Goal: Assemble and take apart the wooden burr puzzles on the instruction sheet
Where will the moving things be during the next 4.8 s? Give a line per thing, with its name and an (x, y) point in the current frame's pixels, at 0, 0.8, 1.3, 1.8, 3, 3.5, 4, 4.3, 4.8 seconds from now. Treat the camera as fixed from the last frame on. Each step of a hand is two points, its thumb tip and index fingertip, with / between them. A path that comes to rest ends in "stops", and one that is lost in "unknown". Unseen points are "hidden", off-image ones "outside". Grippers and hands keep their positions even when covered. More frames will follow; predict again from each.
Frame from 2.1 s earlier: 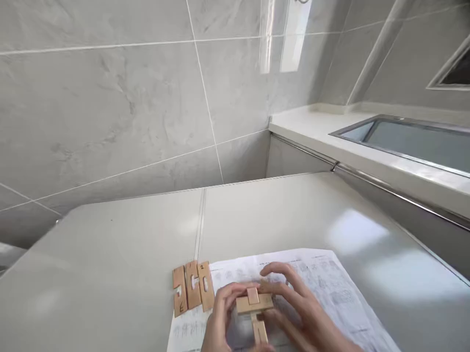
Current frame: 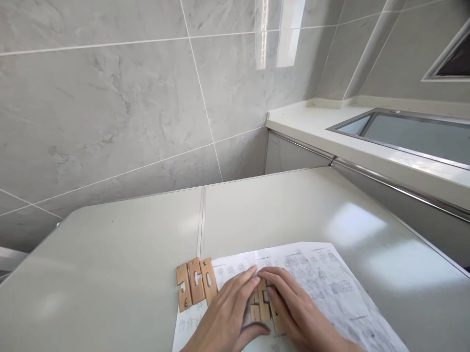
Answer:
pale notched wooden block: (254, 305) (244, 321) hidden hidden (175, 339) stops
pale notched wooden block: (264, 300) (253, 313) hidden hidden (182, 344) stops
pale notched wooden block: (277, 313) (262, 308) hidden hidden (192, 348) stops
right hand: (272, 291)/(255, 275) (273, 291)/(259, 281) (271, 292)/(259, 283) (271, 293)/(262, 292) (272, 295)/(265, 303) stops

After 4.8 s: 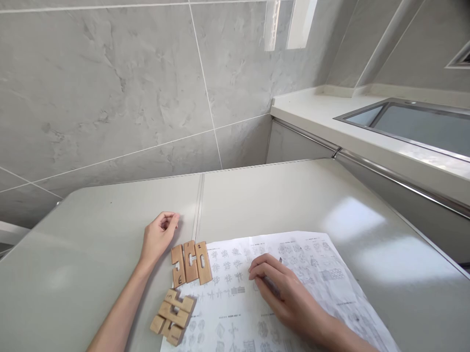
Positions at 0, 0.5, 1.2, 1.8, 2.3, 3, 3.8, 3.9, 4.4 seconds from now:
flat wooden piece with E-shaped notch: (178, 266) (178, 266) (178, 266) (178, 274) (187, 270) (235, 287) (232, 280) (231, 279) (243, 295)
reddish flat wooden piece with C-shaped notch: (190, 261) (190, 261) (190, 261) (190, 265) (201, 264) (252, 286) (249, 280) stops
flat wooden piece with oval slot: (203, 262) (203, 262) (203, 262) (203, 262) (214, 259) (259, 274) (258, 254) stops
left hand: (180, 216)/(178, 222) (180, 216)/(178, 222) (185, 228)/(184, 229) (186, 254)/(206, 239) (205, 257)/(224, 241) (255, 278)/(272, 244) (239, 298)/(235, 262) (237, 297)/(234, 263) (238, 337)/(250, 264)
right hand: (262, 281)/(253, 286) (261, 282)/(254, 287) (260, 280)/(254, 286) (262, 280)/(255, 287) (261, 278)/(254, 284) (267, 270)/(260, 278) (269, 264)/(259, 251) (270, 263)/(260, 250) (272, 259)/(260, 260)

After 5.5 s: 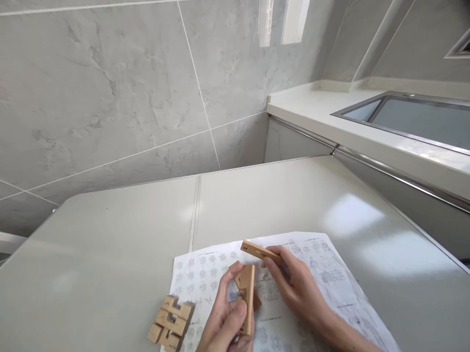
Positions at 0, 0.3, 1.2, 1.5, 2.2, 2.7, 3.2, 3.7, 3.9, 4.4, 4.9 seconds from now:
flat wooden piece with E-shaped notch: (248, 298) (247, 300) (244, 286) (243, 285) (244, 286) (243, 286) (242, 287) (240, 284) (240, 283) (240, 283) (221, 271)
reddish flat wooden piece with C-shaped notch: (253, 295) (253, 295) (253, 295) (253, 295) (253, 295) (253, 295) (253, 295) (253, 295) (253, 295) (253, 295) (244, 289)
flat wooden piece with oval slot: (261, 252) (260, 256) (251, 260) (252, 260) (255, 263) (255, 265) (254, 266) (243, 283) (244, 284) (243, 283) (223, 266)
left hand: (240, 298)/(240, 264) (247, 302)/(255, 285) (243, 289)/(250, 302) (244, 289)/(250, 302) (246, 291)/(254, 297) (246, 291)/(254, 296) (245, 291)/(251, 299) (244, 290)/(252, 293) (244, 289)/(253, 296) (244, 288)/(252, 297) (227, 284)/(229, 294)
right hand: (267, 260)/(264, 263) (266, 265)/(262, 266) (263, 271)/(244, 259) (263, 271)/(245, 256) (265, 279)/(248, 260) (267, 282)/(249, 259) (266, 280)/(248, 259) (257, 298)/(238, 272) (257, 297)/(237, 270) (255, 300)/(238, 272) (252, 309)/(246, 293)

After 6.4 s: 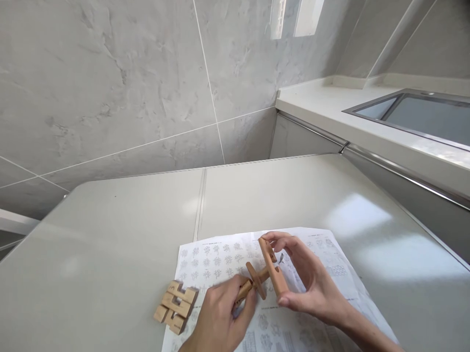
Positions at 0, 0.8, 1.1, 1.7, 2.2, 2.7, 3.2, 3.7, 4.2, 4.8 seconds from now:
flat wooden piece with E-shaped notch: (253, 283) (261, 291) (261, 293) (261, 296) (262, 295) (264, 294) (263, 287) stops
reddish flat wooden piece with C-shaped notch: (273, 268) (272, 287) (271, 290) (275, 294) (276, 295) (278, 297) (271, 291) (269, 289) (271, 287) (263, 292)
flat wooden piece with oval slot: (256, 280) (268, 284) (269, 286) (271, 290) (273, 292) (272, 292) (266, 283) (268, 281) (268, 273) (263, 278)
left hand: (254, 289)/(259, 300) (258, 301)/(263, 306) (257, 302)/(264, 305) (259, 302)/(266, 307) (258, 301)/(264, 308) (259, 301)/(265, 304) (260, 297)/(262, 307) (259, 297)/(260, 308) (250, 292)/(251, 309) (250, 293)/(255, 307)
right hand: (279, 301)/(276, 255) (276, 327)/(274, 276) (276, 328)/(267, 270) (282, 335)/(283, 290) (284, 337)/(279, 297) (282, 335)/(275, 296) (278, 345)/(274, 281) (277, 338)/(263, 271) (276, 333)/(260, 269) (266, 343)/(260, 276)

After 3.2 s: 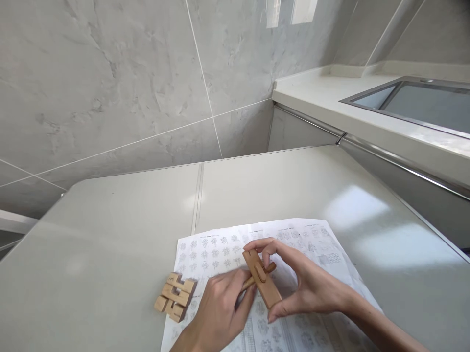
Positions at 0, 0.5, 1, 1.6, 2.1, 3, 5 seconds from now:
pale notched wooden block: (167, 292) (167, 292) (167, 292) (167, 292) (167, 292) (167, 292) (227, 296)
pale notched wooden block: (175, 295) (175, 295) (175, 295) (175, 295) (175, 295) (175, 295) (233, 293)
pale notched wooden block: (184, 299) (184, 299) (184, 299) (184, 299) (184, 299) (184, 299) (247, 289)
flat wooden piece with E-shaped notch: (258, 277) (258, 277) (255, 273) (255, 276) (290, 244) (307, 225) (307, 228)
reddish flat wooden piece with C-shaped notch: (262, 279) (263, 278) (264, 275) (258, 281) (292, 246) (309, 226) (306, 230)
flat wooden piece with oval slot: (261, 273) (262, 271) (263, 263) (257, 268) (292, 241) (307, 227) (305, 234)
left hand: (254, 285)/(256, 295) (254, 286)/(255, 297) (245, 282)/(246, 297) (245, 282)/(250, 295) (244, 286)/(252, 290) (254, 288)/(255, 296) (249, 312)/(246, 266)
right hand: (271, 329)/(268, 270) (271, 323)/(257, 261) (270, 319)/(255, 259) (260, 328)/(255, 266) (293, 267)/(289, 229) (298, 233)/(299, 210) (284, 317)/(273, 303)

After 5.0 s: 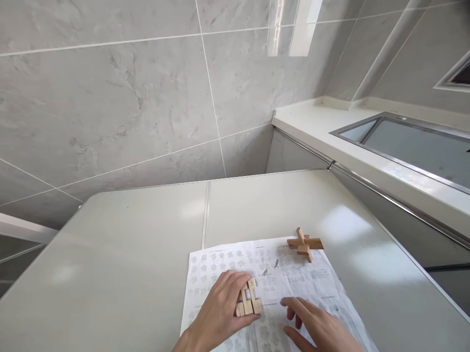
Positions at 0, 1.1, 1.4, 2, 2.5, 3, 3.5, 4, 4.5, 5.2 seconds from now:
pale notched wooden block: (239, 302) (233, 300) (233, 300) (233, 304) (232, 305) (231, 304) (230, 306) (226, 305) (225, 310) (227, 305)
pale notched wooden block: (247, 298) (237, 299) (237, 299) (237, 299) (237, 299) (237, 299) hidden hidden hidden hidden
pale notched wooden block: (255, 296) (251, 299) (236, 309) (234, 303) (232, 296) (231, 295) (232, 297) (229, 296) (225, 299) (229, 297)
left hand: (257, 316)/(255, 277) (248, 322)/(238, 282) (246, 322)/(237, 284) (246, 329)/(237, 287) (246, 328)/(236, 286) (242, 328)/(235, 287) (239, 326)/(234, 289) (241, 320)/(230, 298) stops
right hand: (285, 321)/(276, 309) (252, 312)/(249, 306) (248, 313)/(236, 302) (248, 304)/(238, 297) (247, 295)/(236, 290) (248, 293)/(236, 287) (245, 292)/(236, 290) (246, 305)/(235, 290) (236, 300)/(218, 298) (239, 301)/(230, 295)

